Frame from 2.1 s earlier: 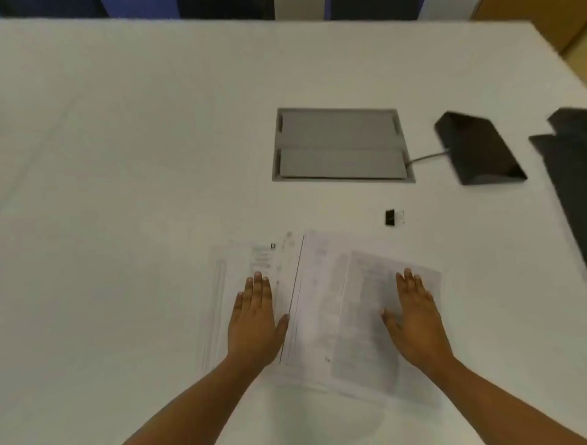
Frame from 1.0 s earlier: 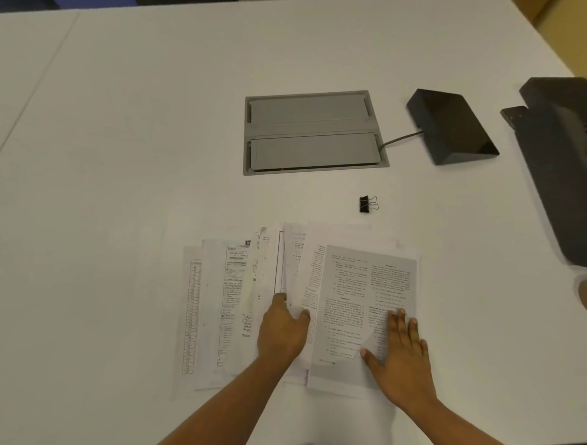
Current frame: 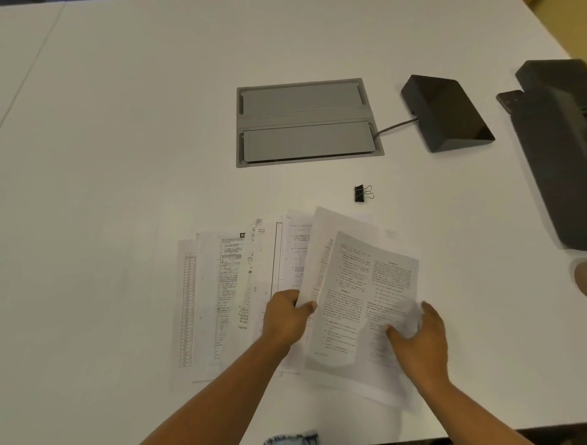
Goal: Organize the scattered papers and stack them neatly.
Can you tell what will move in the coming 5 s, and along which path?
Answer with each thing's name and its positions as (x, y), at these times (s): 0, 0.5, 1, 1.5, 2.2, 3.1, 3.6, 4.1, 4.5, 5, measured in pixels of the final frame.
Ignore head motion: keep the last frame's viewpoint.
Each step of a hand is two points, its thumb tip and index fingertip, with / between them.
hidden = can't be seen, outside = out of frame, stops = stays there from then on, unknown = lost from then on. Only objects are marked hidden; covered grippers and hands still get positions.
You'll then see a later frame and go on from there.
stack of printed papers: (360, 310) (366, 333) (367, 335) (361, 324) (357, 297) (288, 309) (221, 315) (217, 315) (226, 306) (291, 297)
sheets with a small table at the top: hidden hidden hidden hidden hidden (365, 277) (340, 291) (347, 297) (378, 284) (327, 288)
left hand: (316, 301)/(314, 300) (291, 299)/(287, 295) (301, 311)/(303, 306) (294, 301)/(305, 302) (292, 305)/(303, 304) (239, 316)/(246, 308) (175, 328)/(180, 319) (170, 328)/(175, 319) (180, 316)/(184, 309) (238, 303)/(242, 295)
right hand: (384, 325)/(414, 303) (411, 334)/(413, 339) (410, 334)/(412, 333) (402, 335)/(400, 325) (405, 301)/(397, 284) (380, 310)/(394, 305) (342, 319)/(388, 306) (370, 302)/(378, 303) (409, 287)/(417, 285) (358, 290)/(363, 277)

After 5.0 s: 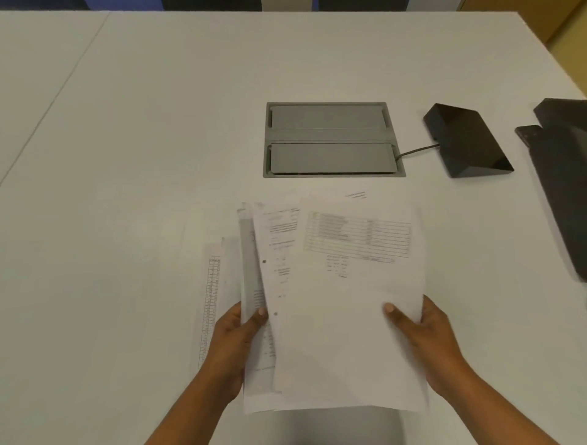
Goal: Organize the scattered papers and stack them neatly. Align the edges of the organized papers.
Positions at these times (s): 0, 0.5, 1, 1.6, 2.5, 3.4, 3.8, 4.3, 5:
stack of printed papers: (316, 307) (316, 301) (216, 301) (222, 309) (227, 311) (226, 314) (226, 308) (252, 312) (342, 309)
sheets with a large bordered table: (305, 274) (305, 274) (305, 274) (340, 307) (349, 305) (374, 305) (404, 296) (389, 303) hidden
left hand: (268, 308)/(271, 301) (266, 299)/(264, 288) (172, 310)/(171, 305) (179, 319)/(177, 314) (188, 316)/(185, 310) (185, 319)/(182, 313) (187, 315)/(186, 312) (225, 319)/(224, 314) (282, 320)/(282, 306)
right hand: (386, 305)/(389, 293) (353, 318)/(358, 293) (359, 346)/(362, 319) (346, 333)/(389, 323) (362, 326)/(377, 324) (391, 335)/(401, 326) (421, 337)/(425, 323) (416, 343)/(412, 333) (376, 359)/(374, 326)

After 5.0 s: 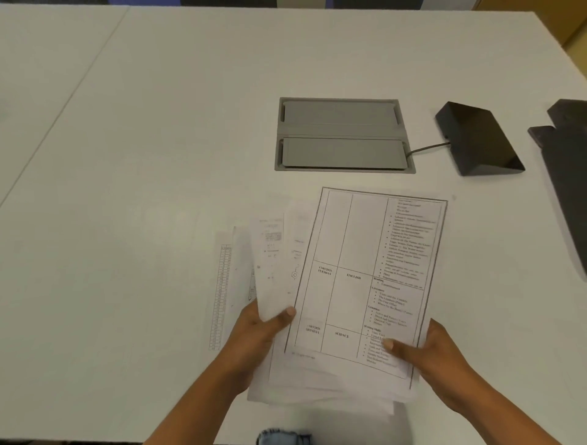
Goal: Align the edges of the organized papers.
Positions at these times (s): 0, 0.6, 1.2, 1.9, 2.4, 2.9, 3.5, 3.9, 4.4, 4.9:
stack of printed papers: (350, 295) (361, 266) (375, 246) (374, 261) (374, 259) (376, 262) (376, 261) (375, 267) (365, 269) (375, 296)
left hand: (293, 303)/(293, 291) (328, 260)/(308, 236) (322, 232)/(322, 223) (297, 233)/(316, 222) (343, 261)/(338, 240) (332, 228)/(333, 219) (343, 259)/(340, 247) (342, 265)/(328, 260) (332, 280)/(312, 285) (305, 281)/(301, 280)
right hand: (383, 343)/(381, 313) (395, 260)/(400, 238) (407, 251)/(415, 223) (444, 229)/(411, 223) (415, 260)/(403, 235) (428, 237)/(417, 221) (400, 265)/(409, 239) (403, 268)/(412, 246) (391, 282)/(397, 260) (414, 302)/(408, 299)

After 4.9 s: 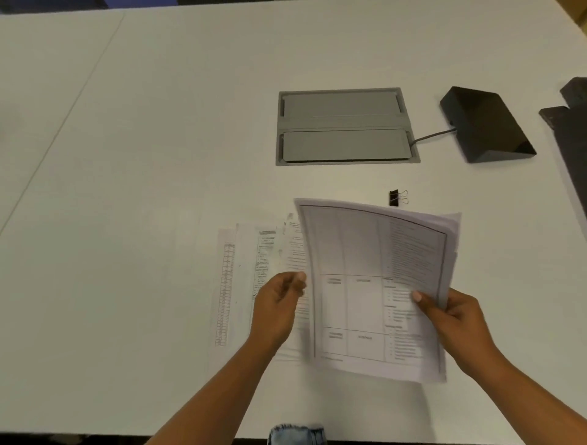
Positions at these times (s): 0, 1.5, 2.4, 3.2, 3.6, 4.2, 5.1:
stack of printed papers: (378, 289) (424, 305) (441, 311) (452, 320) (449, 314) (459, 311) (450, 288)
sheets with printed questions: (289, 261) (302, 301) (316, 289) (329, 297) (327, 290) (325, 287) (332, 278)
left hand: (306, 276)/(303, 275) (266, 335)/(248, 325) (271, 282)/(258, 288) (283, 313)/(251, 293) (316, 319)/(267, 306) (290, 301)/(288, 297) (270, 287)/(276, 274)
right hand: (417, 294)/(411, 291) (448, 330)/(447, 318) (462, 335)/(462, 330) (474, 342)/(474, 337) (471, 335)/(473, 325) (481, 335)/(483, 324) (449, 304)/(443, 291)

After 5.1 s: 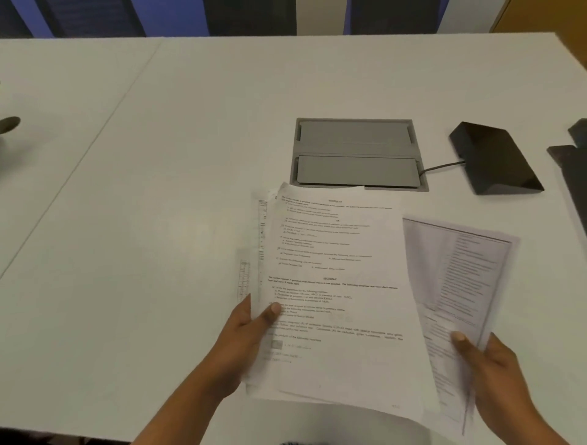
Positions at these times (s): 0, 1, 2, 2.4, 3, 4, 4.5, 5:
stack of printed papers: (454, 317) (377, 279) (375, 285) (386, 289) (381, 319) (429, 332) (409, 350) (361, 345)
sheets with number grids and text: (244, 273) (244, 273) (244, 273) (244, 273) (244, 273) (291, 316) (285, 326) (275, 333)
left hand: (280, 303)/(286, 291) (330, 301)/(322, 272) (328, 257)/(334, 243) (338, 279)/(336, 264) (301, 283)/(298, 281) (267, 339)/(242, 331) (263, 348)/(247, 336) (272, 333)/(273, 328)
right hand: (453, 332)/(447, 320) (408, 310)/(402, 291) (409, 287)/(413, 262) (404, 297)/(411, 273) (412, 322)/(417, 340) (450, 363)/(455, 368) (433, 365)/(439, 359) (388, 344)/(386, 335)

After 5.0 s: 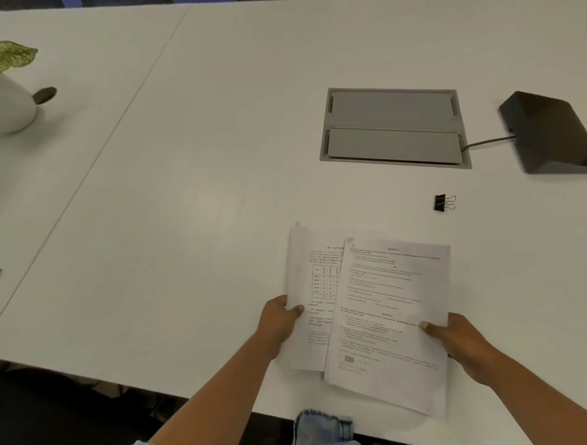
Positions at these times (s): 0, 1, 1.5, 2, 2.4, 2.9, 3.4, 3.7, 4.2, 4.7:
stack of printed papers: (391, 323) (473, 311) (399, 281) (406, 246) (415, 262) (433, 245) (431, 255) (437, 257) (427, 263) (433, 263)
sheets with number grids and text: (316, 298) (373, 270) hidden hidden hidden hidden hidden hidden hidden hidden
left hand: (300, 305)/(302, 300) (303, 269)/(309, 273) (334, 271)/(316, 255) (372, 266)/(360, 241) (379, 267)/(376, 243) (386, 246)/(373, 211) (377, 221)/(385, 235) (367, 229)/(398, 239) (391, 245)/(400, 233) (388, 253)/(395, 235)
right hand: (420, 323)/(417, 315) (473, 318)/(469, 310) (447, 289)/(434, 277) (469, 257)/(456, 240) (461, 272)/(448, 252) (469, 255)/(484, 224) (486, 245)/(478, 230) (549, 228)/(488, 221) (467, 265)/(484, 219) (480, 261)/(476, 243)

